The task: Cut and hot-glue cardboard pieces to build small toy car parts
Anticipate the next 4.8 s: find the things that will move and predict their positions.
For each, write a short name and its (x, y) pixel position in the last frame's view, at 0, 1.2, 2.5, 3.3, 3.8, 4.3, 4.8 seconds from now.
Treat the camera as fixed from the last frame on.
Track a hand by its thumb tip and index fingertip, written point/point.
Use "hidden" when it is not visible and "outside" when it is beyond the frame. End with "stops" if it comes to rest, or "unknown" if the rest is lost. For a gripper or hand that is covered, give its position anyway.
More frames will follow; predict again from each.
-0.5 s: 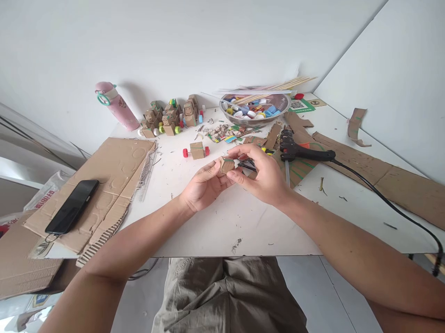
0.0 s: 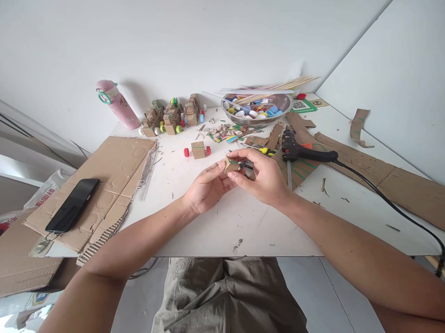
small folded cardboard piece with green print: (232, 166) (237, 161) (226, 163) (228, 165) (225, 163) (224, 159) (217, 154)
left hand: (231, 160)/(231, 163) (232, 166)/(223, 152) (231, 157)/(226, 162) (227, 160)/(226, 169) (226, 161)/(226, 159) (221, 157)/(220, 156) (213, 150)/(208, 155)
right hand: (227, 171)/(222, 158) (233, 166)/(225, 156) (231, 166)/(219, 166) (228, 168)/(222, 167) (225, 166)/(218, 165) (228, 163)/(223, 163) (258, 171)/(255, 174)

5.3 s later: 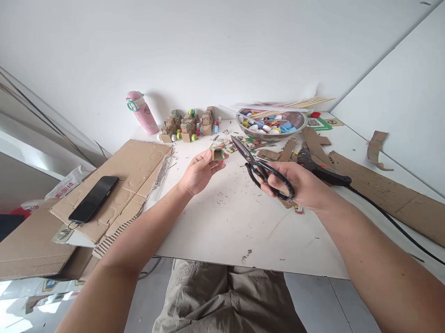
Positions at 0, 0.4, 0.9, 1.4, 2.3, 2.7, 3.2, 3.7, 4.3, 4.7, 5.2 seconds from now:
black-handled scissors: (259, 168) (260, 181) (250, 185) (249, 182) (248, 181) (246, 181) (248, 181) (248, 182) (260, 173) (265, 176) (265, 176)
left hand: (216, 147)/(218, 150) (216, 148)/(219, 149) (215, 147)/(216, 152) (220, 152)/(216, 151) (220, 158)/(220, 152) (220, 155)/(217, 149) (219, 150)/(215, 148) (210, 141)/(213, 143) (210, 143)/(212, 145) (219, 147)/(221, 150) (212, 144)/(210, 150)
right hand: (257, 173)/(268, 185) (281, 189)/(242, 202) (233, 191)/(242, 195) (237, 187)/(251, 193) (237, 186)/(249, 193) (235, 186)/(249, 194) (237, 184)/(255, 192) (236, 186)/(253, 195) (248, 175)/(266, 185) (249, 168)/(243, 166) (215, 153)/(208, 153)

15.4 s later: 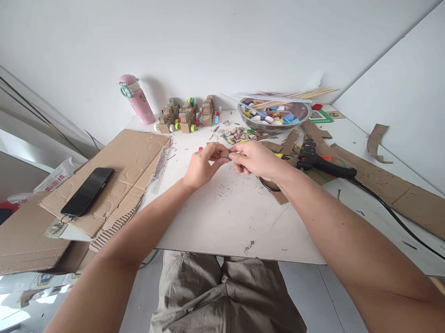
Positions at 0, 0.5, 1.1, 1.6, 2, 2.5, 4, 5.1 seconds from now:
small folded cardboard piece with green print: (227, 154) (224, 151) (227, 151) (226, 148) (219, 144) (215, 141) (216, 145) (209, 136)
black-handled scissors: (271, 183) (271, 183) (271, 183) (271, 183) (269, 169) (271, 160) (245, 149) (235, 150)
left hand: (228, 159)/(224, 155) (227, 159)/(221, 148) (228, 160)/(223, 146) (226, 156)/(223, 144) (221, 151)/(220, 137) (217, 148)/(212, 137) (213, 148)/(218, 143) (208, 141)/(205, 136)
right hand: (227, 157)/(227, 164) (220, 152)/(223, 159) (230, 147)/(224, 158) (228, 144)/(226, 152) (263, 174)/(278, 170) (262, 166)/(279, 164) (242, 155)/(246, 144) (224, 157)/(226, 153)

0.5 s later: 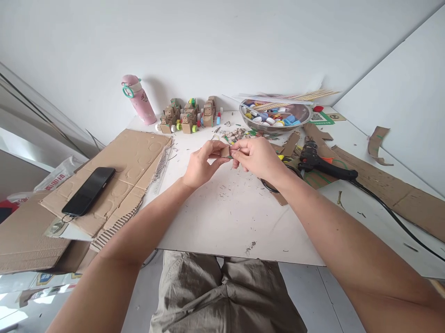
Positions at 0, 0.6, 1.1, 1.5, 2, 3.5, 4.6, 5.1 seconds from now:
small folded cardboard piece with green print: (226, 152) (228, 152) (227, 149) (221, 145) (216, 142) (218, 146) (211, 137) (211, 136)
black-handled scissors: (272, 184) (272, 184) (272, 184) (270, 170) (273, 161) (247, 150) (237, 151) (237, 152)
left hand: (229, 160)/(223, 149) (230, 161)/(224, 147) (227, 157)/(224, 145) (222, 152)/(221, 138) (219, 149)/(213, 138) (214, 149)/(220, 144) (210, 142)/(207, 137) (212, 143)/(206, 137)
right hand: (222, 153)/(224, 160) (232, 147)/(226, 158) (230, 145)/(228, 153) (264, 175)/(279, 172) (263, 167)/(280, 166) (244, 156)/(247, 145) (226, 157)/(227, 154) (223, 156)/(227, 157)

